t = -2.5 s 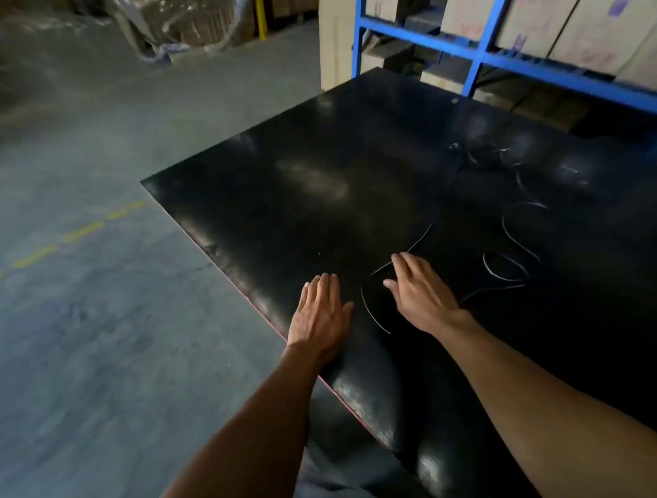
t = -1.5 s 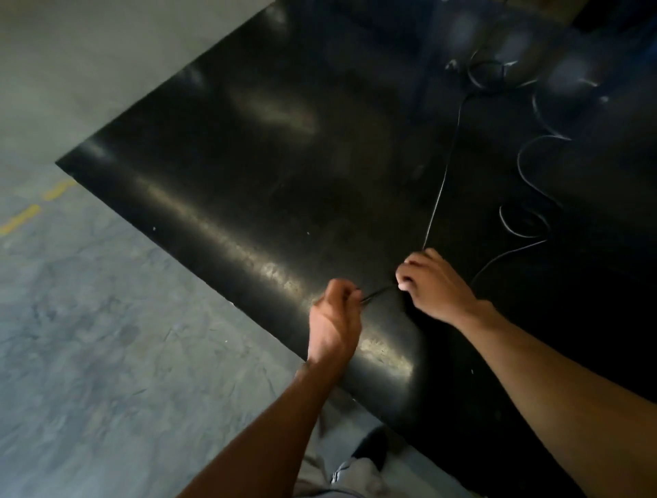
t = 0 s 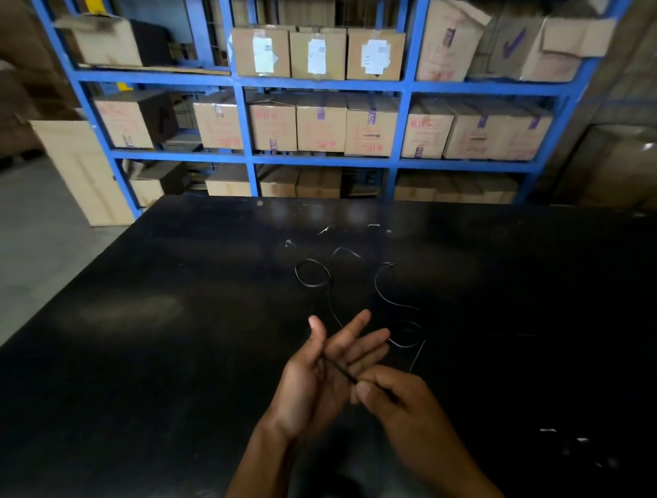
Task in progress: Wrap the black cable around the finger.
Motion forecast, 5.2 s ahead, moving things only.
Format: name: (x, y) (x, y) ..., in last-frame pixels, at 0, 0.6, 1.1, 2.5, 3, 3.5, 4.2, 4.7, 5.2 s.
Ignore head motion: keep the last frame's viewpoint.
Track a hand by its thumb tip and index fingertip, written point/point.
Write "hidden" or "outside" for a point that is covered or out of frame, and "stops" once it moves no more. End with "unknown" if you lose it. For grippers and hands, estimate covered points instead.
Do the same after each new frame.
black cable: (354, 313) (373, 328) (382, 333) (378, 342) (385, 358) (373, 371) (368, 355) (375, 393) (368, 376)
left hand: (317, 316)/(364, 316) (291, 303)/(344, 281) (298, 298)/(346, 276) (289, 281)/(331, 278) (334, 305)/(385, 307) (351, 341)/(396, 355) (293, 272)/(330, 270) (354, 312)/(408, 323) (341, 323)/(380, 339)
right hand: (357, 385)/(353, 404) (411, 382)/(411, 407) (400, 418)/(402, 446) (395, 421)/(401, 453) (393, 389)/(397, 401) (387, 306)/(407, 308) (377, 445)/(380, 471) (393, 339)/(389, 342) (391, 297)/(397, 299)

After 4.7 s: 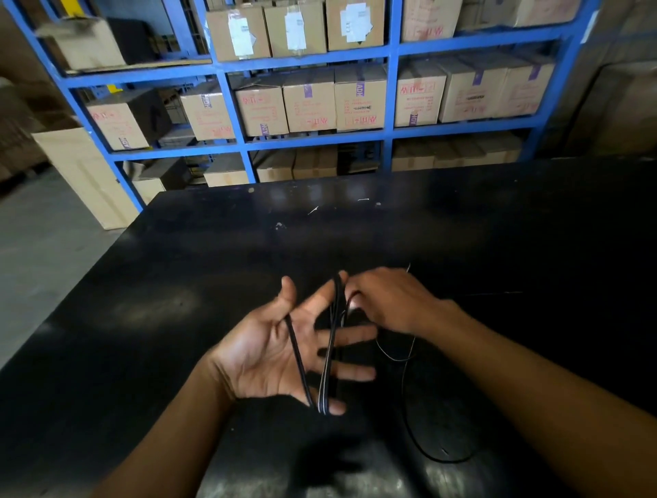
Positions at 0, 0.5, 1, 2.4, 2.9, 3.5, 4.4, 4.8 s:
black cable: (344, 354) (339, 341) (340, 332) (320, 306) (327, 345) (315, 323) (287, 279) (302, 309)
left hand: (298, 279)/(354, 285) (299, 292)/(341, 304) (302, 270)/(342, 283) (259, 236)/(311, 231) (291, 274)/(351, 279) (281, 266)/(331, 275) (249, 221)/(301, 219) (270, 241)/(331, 244)
right hand: (356, 303)/(351, 307) (347, 264)/(352, 265) (361, 302)/(359, 292) (342, 381)/(341, 402) (342, 273)/(343, 279) (321, 255)/(335, 260) (316, 362)/(313, 379) (346, 281)/(345, 285)

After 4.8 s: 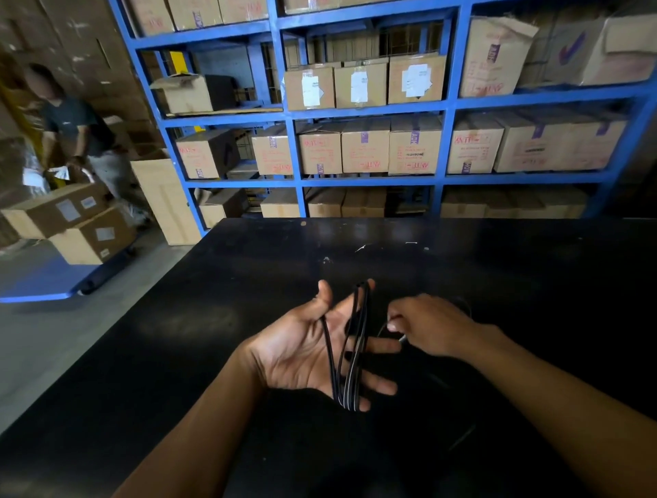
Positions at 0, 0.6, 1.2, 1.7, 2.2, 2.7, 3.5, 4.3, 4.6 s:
black cable: (352, 347) (365, 380) (343, 340) (336, 305) (335, 283) (321, 281) (344, 358) (336, 313) (348, 329)
left hand: (334, 280)/(389, 289) (356, 313)/(404, 333) (321, 281)/(365, 295) (306, 259)/(340, 264) (301, 234)/(346, 238) (289, 228)/(345, 230) (334, 304)/(370, 318) (310, 265)/(352, 271) (328, 271)/(371, 273)
right hand: (395, 324)/(393, 329) (394, 283)/(398, 284) (369, 327)/(381, 333) (341, 395)/(356, 416) (351, 401)/(349, 402) (350, 394)/(339, 405) (373, 274)/(380, 279) (355, 408)/(349, 431) (372, 378)/(365, 394)

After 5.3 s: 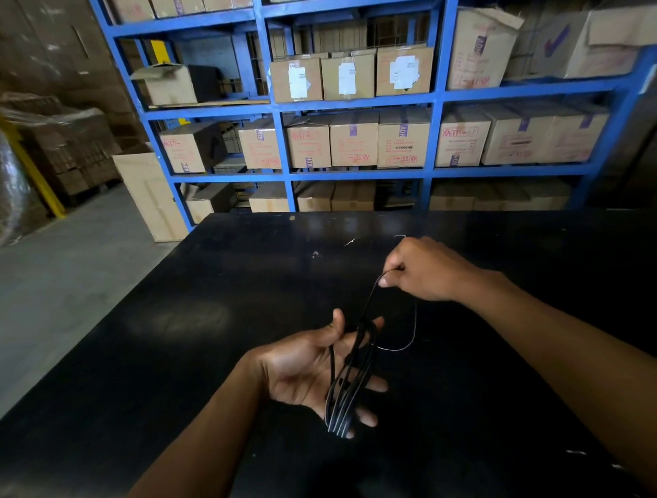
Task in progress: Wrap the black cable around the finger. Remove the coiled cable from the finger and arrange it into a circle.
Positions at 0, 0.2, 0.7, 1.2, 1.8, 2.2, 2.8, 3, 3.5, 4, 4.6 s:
black cable: (350, 378) (348, 364) (325, 307) (355, 355) (364, 374) (358, 329) (360, 321) (364, 325) (375, 360) (389, 401) (393, 409)
left hand: (348, 311)/(390, 328) (342, 302)/(381, 320) (300, 259)/(342, 272) (346, 283)/(403, 295) (354, 311)/(395, 328) (327, 282)/(375, 303) (323, 274)/(376, 280) (322, 276)/(353, 309) (349, 292)/(366, 339) (372, 306)/(397, 375) (384, 311)/(415, 381)
right hand: (377, 282)/(385, 284) (367, 279)/(375, 284) (347, 383)/(349, 409) (391, 365)/(392, 376) (396, 288)/(413, 293) (380, 336)/(388, 348) (395, 383)/(388, 387) (399, 380)/(394, 381) (405, 389)/(400, 385) (439, 335)/(408, 345) (429, 323)/(393, 334)

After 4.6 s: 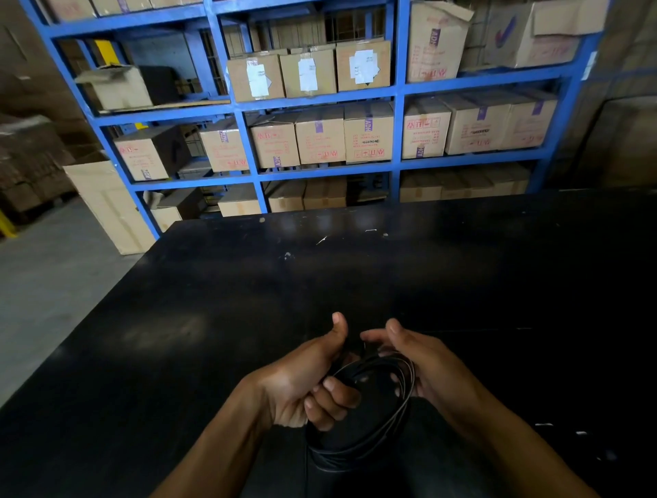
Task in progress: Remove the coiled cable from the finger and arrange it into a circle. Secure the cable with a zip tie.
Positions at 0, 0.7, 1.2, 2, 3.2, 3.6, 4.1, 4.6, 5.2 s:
black cable: (360, 411) (358, 406) (374, 408) (381, 420) (536, 474) (515, 473) (516, 432) (514, 390) (536, 399)
black cable tie: (543, 426) (543, 426) (543, 426) (543, 426) (543, 426) (547, 437) (598, 392) (525, 381) (541, 361)
left hand: (348, 311)/(380, 379) (346, 316)/(357, 363) (367, 360)/(381, 370) (376, 369)/(387, 388) (514, 422)/(523, 434) (486, 426)/(493, 433) (491, 395)/(497, 401) (497, 353)/(505, 365) (527, 355)/(534, 368)
right hand: (389, 320)/(358, 333) (367, 364)/(375, 360) (396, 356)/(380, 359) (396, 363)/(390, 366) (576, 435)/(572, 435) (563, 460)/(547, 438) (583, 398)/(592, 386) (549, 399)/(535, 383) (571, 385)/(556, 372)

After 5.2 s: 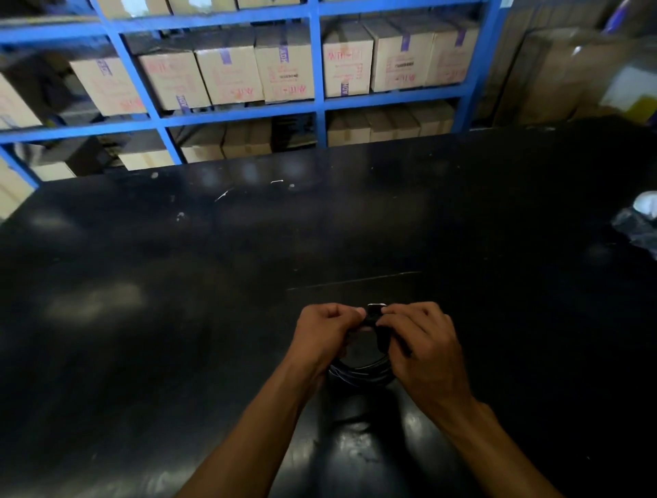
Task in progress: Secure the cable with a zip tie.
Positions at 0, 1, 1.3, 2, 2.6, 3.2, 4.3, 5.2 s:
black cable: (363, 351) (371, 417) (384, 405) (385, 397) (358, 385) (263, 430) (354, 394) (357, 406)
black cable tie: (376, 313) (389, 362) (396, 353) (402, 353) (390, 341) (296, 467) (351, 430) (345, 444)
left hand: (363, 309)/(366, 321) (366, 364)/(372, 371) (378, 359)/(382, 364) (382, 359)/(387, 364) (342, 330)/(348, 353) (270, 341)/(269, 369) (344, 336)/(342, 362) (364, 357)/(367, 378)
right hand: (394, 335)/(381, 324) (392, 370)/(391, 357) (399, 356)/(401, 355) (395, 348)/(392, 348) (389, 328)/(375, 336) (285, 403)/(292, 376) (392, 365)/(387, 353) (394, 390)/(387, 374)

